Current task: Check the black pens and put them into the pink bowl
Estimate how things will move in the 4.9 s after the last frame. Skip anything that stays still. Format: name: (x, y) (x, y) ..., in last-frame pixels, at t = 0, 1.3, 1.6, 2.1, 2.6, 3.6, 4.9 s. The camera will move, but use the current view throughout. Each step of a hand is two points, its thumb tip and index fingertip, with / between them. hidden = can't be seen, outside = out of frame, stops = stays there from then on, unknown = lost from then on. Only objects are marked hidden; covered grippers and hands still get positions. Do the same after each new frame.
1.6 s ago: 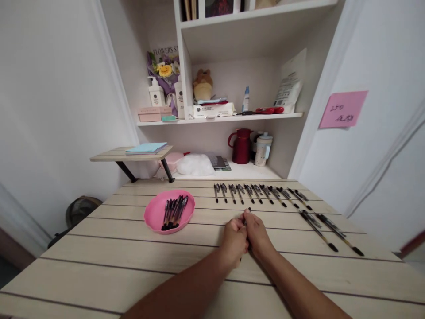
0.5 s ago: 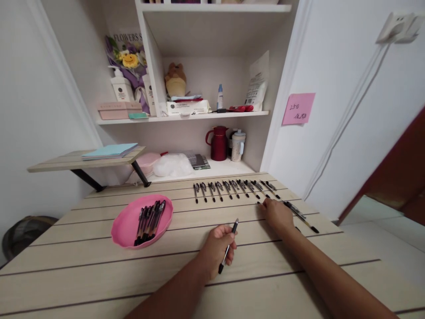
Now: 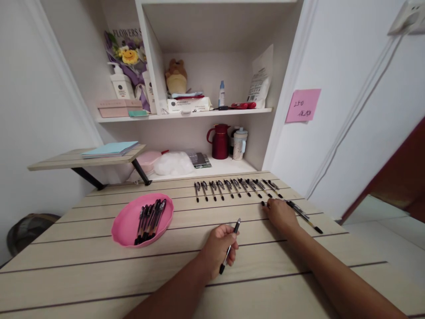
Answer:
left hand: (238, 236)/(237, 236) (237, 230)/(231, 233) (234, 227)/(235, 234) (233, 228)/(234, 234) (234, 227)/(235, 235) (235, 230)/(239, 238) (236, 231)/(239, 238)
right hand: (265, 208)/(269, 209) (233, 219)/(234, 224) (238, 216)/(230, 220) (234, 221)/(234, 227) (234, 219)/(233, 226) (281, 217)/(277, 215) (297, 227)/(306, 233)

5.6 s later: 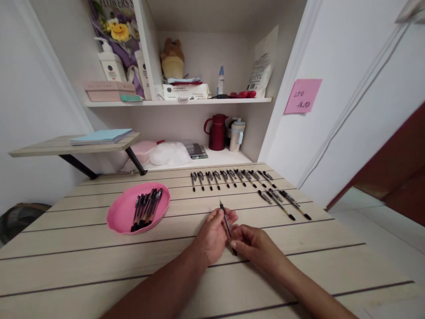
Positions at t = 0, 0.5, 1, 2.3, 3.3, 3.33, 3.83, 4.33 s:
black pen: (228, 228) (263, 202) (266, 204) (269, 203) (269, 205) (269, 205) (271, 210) (271, 210)
right hand: (232, 242)/(238, 248) (269, 212)/(270, 216) (271, 211)/(273, 214) (273, 211)/(276, 214) (282, 209)/(272, 204) (283, 209)/(272, 204) (243, 225)/(236, 218) (227, 226)/(226, 227)

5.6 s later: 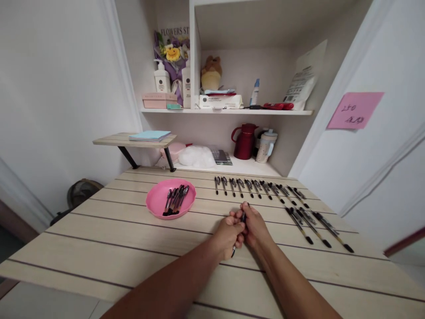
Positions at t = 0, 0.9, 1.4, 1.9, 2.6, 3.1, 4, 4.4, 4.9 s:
clear and black pen cap: (243, 216) (281, 201) (279, 208) stops
left hand: (249, 226)/(243, 226) (251, 228)/(252, 228) stops
right hand: (243, 202)/(242, 210) (281, 205)/(285, 211) (281, 208)/(282, 211) (275, 200)/(275, 206) (251, 208)/(243, 215) (249, 210)/(244, 215) (295, 215)/(296, 215) (292, 220)/(294, 227) (293, 218)/(297, 224)

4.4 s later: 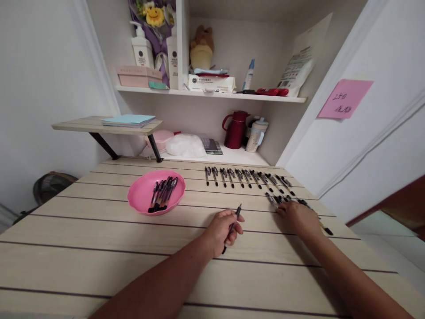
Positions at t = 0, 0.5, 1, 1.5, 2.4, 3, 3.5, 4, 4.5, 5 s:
black pen: (232, 229) (232, 228) (235, 217) (270, 209) (274, 207) stops
black pen: hidden hidden hidden hidden hidden hidden (164, 186) (202, 179) (235, 213) (234, 219)
clear and black pen cap: hidden hidden hidden hidden hidden hidden hidden (211, 167) (240, 195) (240, 198)
left hand: (237, 218)/(241, 220) (239, 217)/(242, 219) (234, 209)/(235, 207) (235, 210)/(240, 211) (237, 212)/(241, 213) (230, 203)/(230, 200) (162, 197)/(160, 197) (199, 185)/(199, 186) (243, 208)/(237, 211) (242, 209)/(239, 214)
right hand: (279, 208)/(281, 214) (281, 206)/(284, 211) (241, 240)/(241, 250) (280, 222)/(283, 229) (281, 218)/(283, 223) (242, 224)/(242, 230) (210, 215)/(209, 217) (217, 203)/(215, 212) (242, 190)/(231, 194) (241, 188)/(231, 193)

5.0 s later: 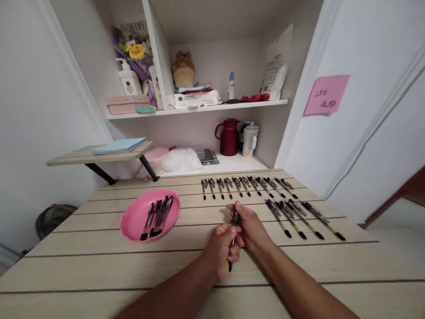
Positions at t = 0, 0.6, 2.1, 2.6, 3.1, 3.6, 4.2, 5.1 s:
black pen: (233, 237) (235, 244) (234, 249) stops
clear and black pen cap: (236, 214) (282, 183) (262, 209) stops
right hand: (236, 202)/(228, 207) (276, 185)/(276, 186) (233, 212)/(235, 220) (235, 214)/(237, 222) (237, 213)/(231, 217) (238, 213)/(235, 221) (272, 205)/(271, 203) (272, 216)/(275, 220)

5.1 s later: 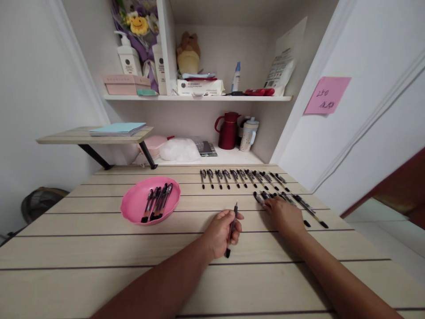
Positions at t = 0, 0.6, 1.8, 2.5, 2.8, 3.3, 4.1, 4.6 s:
black pen: (232, 230) (241, 211) (262, 209) stops
black pen: hidden hidden hidden (160, 193) (202, 196) (225, 227) (224, 230) (226, 233)
left hand: (235, 212)/(240, 218) (220, 203)/(228, 204) (229, 207)/(232, 206) (157, 203)/(156, 205) (204, 197)/(200, 200) (231, 221)/(225, 228) (233, 221)/(230, 227) (232, 224)/(234, 226)
right hand: (266, 205)/(268, 209) (249, 225)/(249, 231) (253, 222)/(256, 225) (206, 223)/(207, 227) (223, 201)/(216, 204) (229, 198)/(222, 201) (223, 200)/(220, 210) (237, 194)/(230, 201)

